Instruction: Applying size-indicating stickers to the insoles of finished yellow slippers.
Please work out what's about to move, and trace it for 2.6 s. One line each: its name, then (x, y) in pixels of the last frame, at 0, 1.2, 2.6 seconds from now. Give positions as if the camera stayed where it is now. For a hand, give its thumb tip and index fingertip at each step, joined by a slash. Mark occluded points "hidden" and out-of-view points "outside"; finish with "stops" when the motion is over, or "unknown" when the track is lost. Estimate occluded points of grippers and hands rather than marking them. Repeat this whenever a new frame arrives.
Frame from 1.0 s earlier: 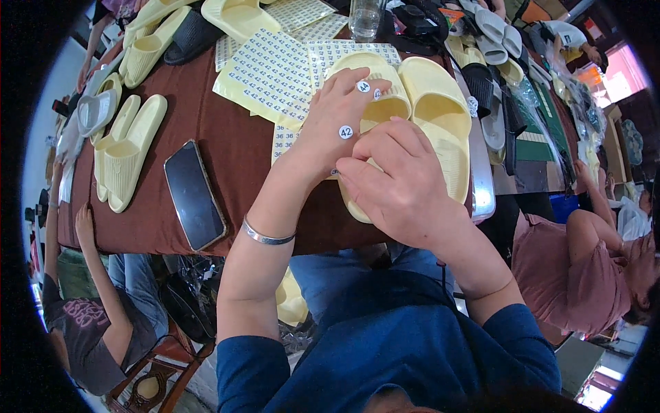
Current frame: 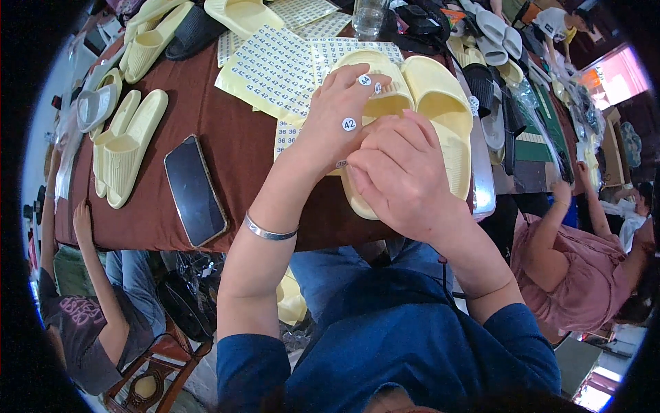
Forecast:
small round white size sticker: (341, 164) (465, 162) (449, 178)
left hand: (369, 120)/(385, 81) (376, 107)/(366, 74) (373, 107)/(364, 75)
right hand: (359, 171)/(356, 162) (476, 166)/(480, 160) (458, 176)/(459, 173)

